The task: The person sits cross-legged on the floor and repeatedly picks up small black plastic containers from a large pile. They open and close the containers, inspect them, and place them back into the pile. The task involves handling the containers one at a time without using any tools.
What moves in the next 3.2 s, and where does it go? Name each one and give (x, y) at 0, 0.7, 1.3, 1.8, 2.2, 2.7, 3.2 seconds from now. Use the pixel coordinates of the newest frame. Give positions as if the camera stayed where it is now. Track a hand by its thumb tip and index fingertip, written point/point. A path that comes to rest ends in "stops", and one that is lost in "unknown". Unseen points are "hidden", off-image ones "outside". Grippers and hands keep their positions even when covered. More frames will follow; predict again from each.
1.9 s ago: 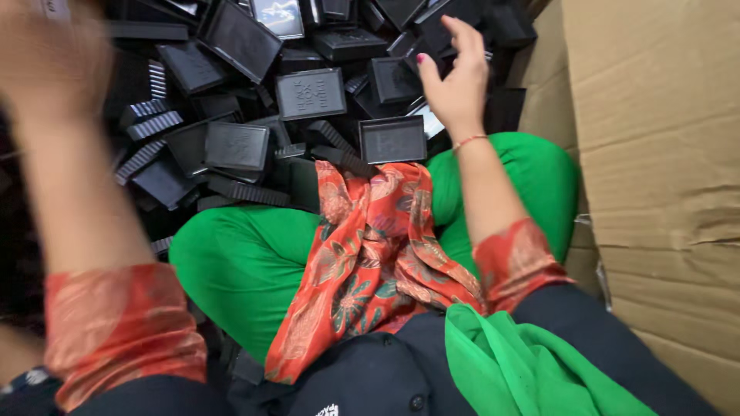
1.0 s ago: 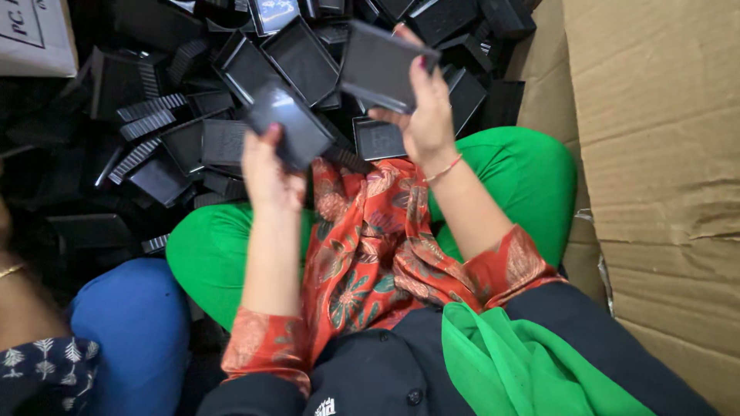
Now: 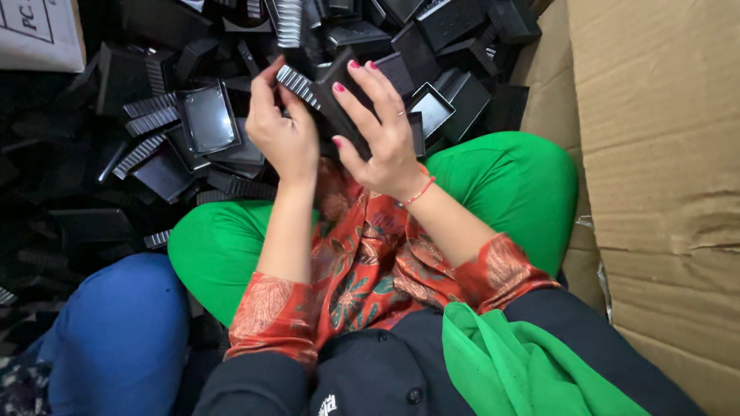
black ribbed box base: (303, 90) (355, 153) (404, 190) (336, 158) (309, 143) (301, 140) (297, 141)
black plastic box lid: (391, 76) (363, 58) (386, 61) (327, 99) (318, 116) (316, 130) (315, 135)
black embossed box lid: (345, 98) (301, 73) stops
left hand: (279, 86)/(273, 63) (307, 130)/(329, 85) (333, 172)/(379, 147) (300, 149)/(327, 116) (321, 153)/(291, 93) (330, 157)/(291, 97) (330, 162)/(283, 109)
right hand: (343, 132)/(346, 83) (362, 98)/(356, 59) (377, 96)/(376, 61) (341, 128)/(332, 84) (349, 144)/(328, 99) (345, 161)/(324, 120) (345, 160)/(322, 121)

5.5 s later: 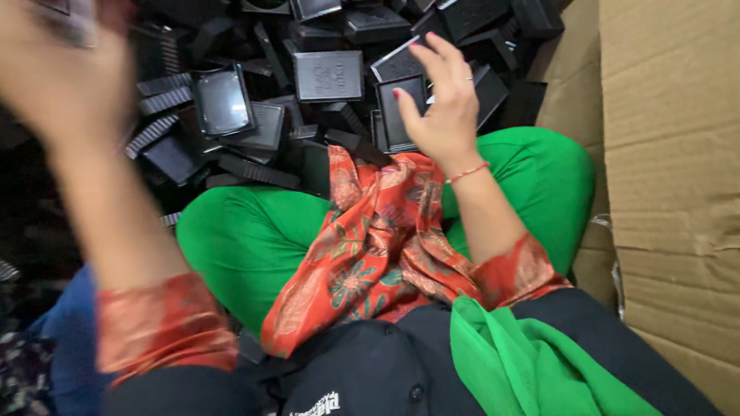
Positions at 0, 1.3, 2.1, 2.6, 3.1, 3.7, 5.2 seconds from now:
black ribbed box base: (223, 101) (344, 126) (346, 127) (220, 139) hidden hidden hidden
black plastic box lid: (400, 111) (355, 102) (354, 118) (229, 120) hidden hidden hidden
black ribbed box base: hidden (395, 98) (395, 98) (395, 98) (393, 116) (327, 103) (325, 117)
right hand: (400, 91)/(413, 46) (375, 149)/(368, 90) (364, 156)/(352, 104) (365, 158)/(353, 116) (413, 101)/(426, 83) (352, 84)/(359, 80) (362, 141)/(344, 96)

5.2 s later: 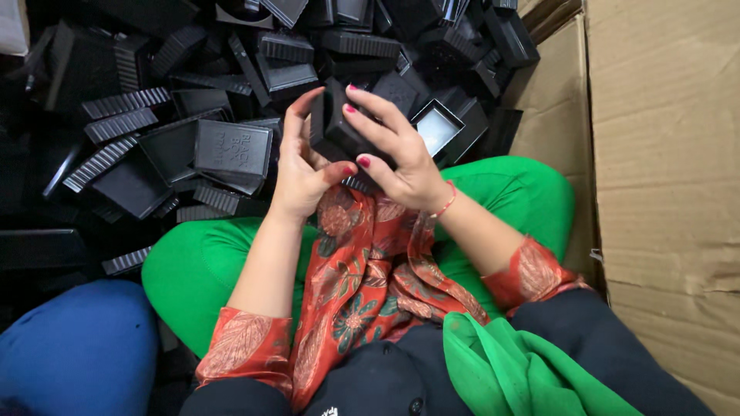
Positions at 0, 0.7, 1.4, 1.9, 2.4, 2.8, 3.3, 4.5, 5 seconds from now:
black ribbed box base: (330, 136) (312, 148) hidden hidden hidden hidden hidden hidden hidden
black plastic box lid: (350, 125) (323, 135) hidden hidden hidden hidden hidden hidden hidden
black ribbed box base: hidden (392, 155) (392, 155) (373, 158) (321, 131) (315, 130) (324, 144) (319, 158) (188, 229)
black embossed box lid: hidden hidden hidden hidden hidden hidden (362, 96) (327, 144) (175, 198)
left hand: (354, 169)/(320, 91) (309, 167)/(285, 100) unknown
right hand: (361, 159)/(344, 112) (343, 181)/(334, 134) (380, 103)/(383, 80) (384, 142)/(387, 127) (383, 93)/(378, 89) (412, 27)/outside (404, 98)/(399, 73) (345, 189)/(337, 135) (353, 187)/(338, 147)

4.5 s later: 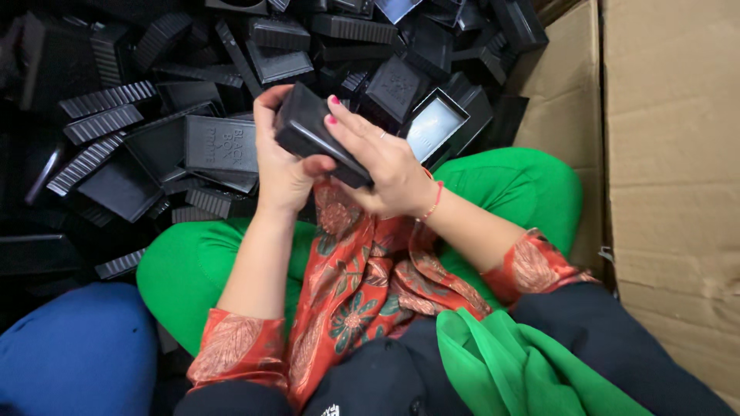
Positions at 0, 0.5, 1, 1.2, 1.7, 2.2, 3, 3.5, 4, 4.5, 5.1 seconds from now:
black ribbed box base: (314, 144) (167, 228) hidden hidden hidden hidden hidden hidden hidden hidden hidden
black embossed box lid: (324, 129) (153, 193) hidden hidden hidden hidden hidden hidden hidden hidden hidden
black ribbed box base: (393, 89) (393, 89) (376, 94) (400, 87) (358, 78) (261, 102) (309, 122) (301, 131) (224, 188) hidden hidden
black plastic box lid: hidden hidden hidden hidden hidden outside (324, 105) (311, 115) (226, 164) hidden hidden
black ribbed box base: (435, 125) (435, 125) (435, 125) (435, 125) (435, 125) (435, 125) (435, 125) (435, 125) (435, 125) (376, 127) (316, 141)
left hand: (329, 164)/(289, 92) (275, 268)/(163, 237) unknown
right hand: (344, 177)/(333, 119) (352, 174)/(335, 131) (355, 118)/(366, 71) (368, 122)/(354, 84) (379, 100)/(401, 62) (339, 6)/outside (355, 146)/(334, 96) (336, 177)/(325, 120) (357, 165)/(345, 124) (386, 120)/(398, 95) (363, 41)/(370, 19)

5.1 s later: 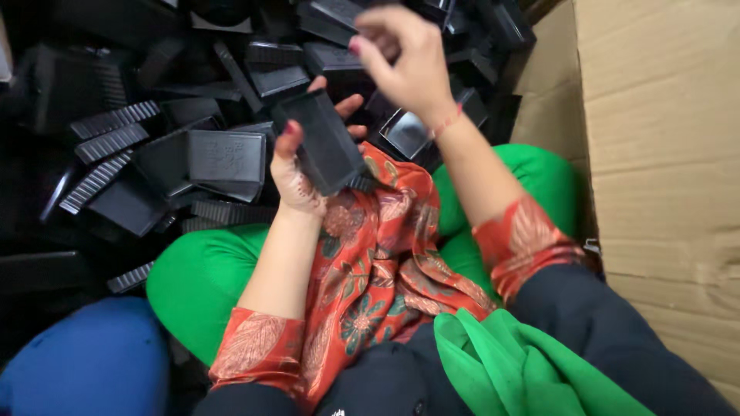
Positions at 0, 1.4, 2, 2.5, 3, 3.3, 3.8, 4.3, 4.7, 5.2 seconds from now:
black ribbed box base: (320, 141) (309, 141) (310, 142) (316, 145) (316, 136) (305, 145) (289, 180) hidden hidden hidden
black plastic box lid: hidden (349, 106) (331, 116) (331, 122) (326, 117) (314, 129) (287, 166) hidden hidden hidden
black ribbed box base: hidden (409, 72) (409, 72) (409, 72) (409, 72) (409, 72) (409, 72) (393, 64) (338, 103) (290, 132)
black plastic box lid: hidden (336, 37) (336, 37) (336, 37) (336, 37) (336, 37) (336, 37) (336, 37) (336, 37) (327, 24)
left hand: (289, 128)/(321, 78) (313, 132)/(284, 87) (296, 138)/(281, 84) (306, 149)/(285, 83) (323, 153)/(296, 88) (307, 160)/(285, 92) (296, 202)/(214, 175) (166, 8)/outside (333, 127)/(286, 78) (248, 131)/(295, 92)
right hand: (358, 44)/(363, 24) (365, 107)/(356, 77) (355, 137)/(333, 93) (350, 143)/(322, 102) (356, 149)/(332, 111) (335, 183)/(322, 128) (339, 181)/(323, 137) (388, 90)/(408, 33) (342, 141)/(348, 79) (333, 47)/outside

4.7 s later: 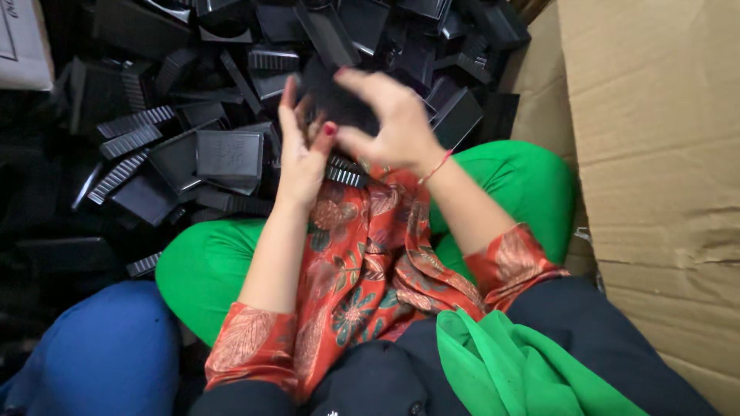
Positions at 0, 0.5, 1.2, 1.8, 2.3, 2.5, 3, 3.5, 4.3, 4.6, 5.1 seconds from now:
black ribbed box base: (335, 102) (291, 131) (317, 140) (305, 137) (308, 141) (307, 152) (273, 180) hidden hidden hidden hidden
black plastic box lid: (327, 35) (327, 29) (324, 124) (326, 125) (317, 131) (311, 141) (269, 171) hidden hidden hidden hidden
black ribbed box base: hidden hidden (408, 111) (408, 111) (408, 111) (408, 111) (408, 111) (408, 111) (266, 134) (251, 130) (304, 131)
black plastic box lid: hidden hidden hidden hidden hidden hidden (304, 25) (304, 25) (304, 25) (307, 40) (316, 75)
left hand: (331, 124)/(288, 80) (250, 129)/(297, 94) (313, 158)/(304, 96) (320, 170)/(299, 100) (318, 177)/(295, 112) (299, 172)/(289, 113) (302, 191)/(215, 166) (78, 49)/(26, 54) (235, 137)/(263, 94) (198, 131)/(241, 98) (281, 130)/(282, 92)
right hand: (340, 138)/(344, 78) (336, 52)/(333, 4) (345, 170)/(340, 119) (350, 164)/(332, 123) (340, 168)/(323, 132) (332, 187)/(315, 137) (341, 184)/(319, 147) (363, 140)/(360, 85) (314, 102)/(313, 106) unknown

